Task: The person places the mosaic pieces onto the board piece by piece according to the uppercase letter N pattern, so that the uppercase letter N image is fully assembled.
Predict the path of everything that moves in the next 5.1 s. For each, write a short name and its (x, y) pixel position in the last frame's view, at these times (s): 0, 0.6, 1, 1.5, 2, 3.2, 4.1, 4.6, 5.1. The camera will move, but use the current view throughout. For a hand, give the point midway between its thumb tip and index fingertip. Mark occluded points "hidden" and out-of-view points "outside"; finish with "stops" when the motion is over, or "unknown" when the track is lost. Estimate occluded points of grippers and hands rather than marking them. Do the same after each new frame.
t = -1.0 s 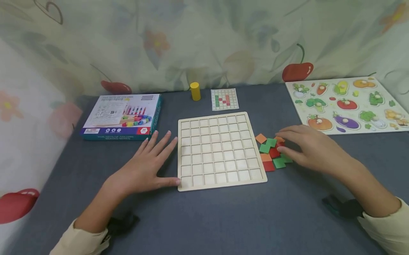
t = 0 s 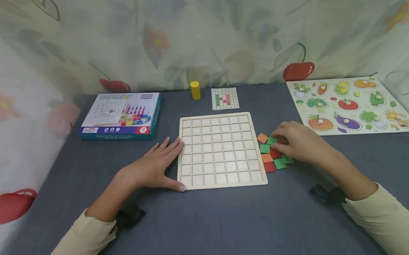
green square tile: (272, 141) (268, 136) (247, 132) (213, 136) (199, 139) stops
right hand: (269, 144) (265, 138) (245, 134) (213, 138) (201, 141) (255, 143) (264, 150) (264, 148) (262, 147)

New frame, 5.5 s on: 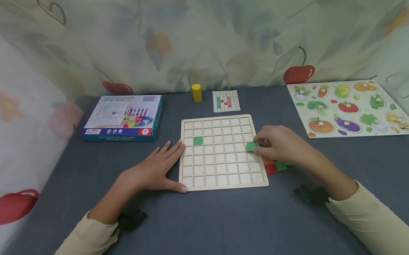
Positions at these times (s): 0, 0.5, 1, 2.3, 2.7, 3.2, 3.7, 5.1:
green square tile: (252, 147) (227, 147) (206, 149) (198, 150) stops
green square tile: (281, 166) (281, 166) (281, 166) (281, 166) (281, 166) (281, 165) (280, 165) (240, 158)
right hand: (252, 147) (230, 147) (210, 151) (224, 152) (266, 161) (278, 168) (279, 167) (245, 158)

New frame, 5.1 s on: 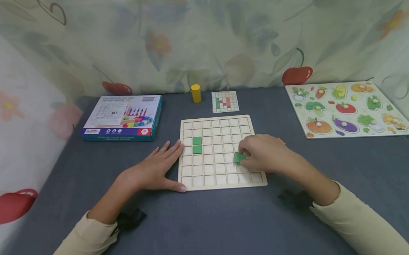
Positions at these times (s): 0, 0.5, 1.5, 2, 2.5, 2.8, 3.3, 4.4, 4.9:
green square tile: (239, 158) (214, 157) (197, 159) stops
green square tile: hidden (288, 161) (288, 161) (288, 161) (287, 160) (287, 160) (288, 161) (281, 164) (256, 163)
right hand: (244, 158) (220, 158) (202, 160) (217, 161) (263, 162) (282, 164) (287, 162) (283, 161) (258, 159)

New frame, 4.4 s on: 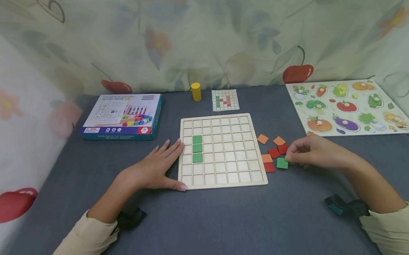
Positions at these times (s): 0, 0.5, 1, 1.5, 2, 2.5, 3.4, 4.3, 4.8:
green square tile: (282, 163) (257, 162) (223, 167) (202, 168) (199, 167) stops
red square tile: (283, 149) (283, 149) (283, 149) (283, 149) (283, 149) (283, 149) hidden (289, 151) (273, 151)
right hand: (283, 159) (258, 158) (228, 162) (207, 163) (204, 161) (203, 166) (267, 149) (287, 154) (271, 154)

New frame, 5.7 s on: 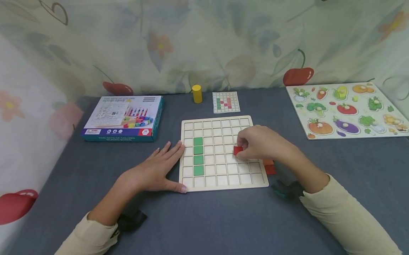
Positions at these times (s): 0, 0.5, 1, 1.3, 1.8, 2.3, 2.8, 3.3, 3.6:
red square tile: (238, 150) (217, 151) (208, 149) stops
right hand: (239, 152) (222, 151) (211, 150) (210, 150) (226, 157) (271, 161) (270, 158) (274, 155) (274, 154)

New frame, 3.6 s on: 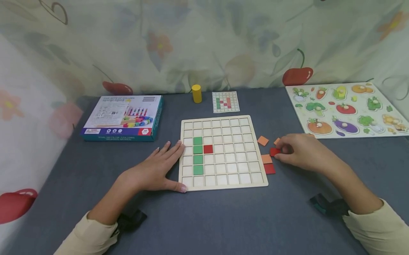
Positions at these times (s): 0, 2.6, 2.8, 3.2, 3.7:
red square tile: (274, 152) (219, 158) stops
right hand: (274, 154) (222, 158) (224, 158) (238, 160) (261, 165)

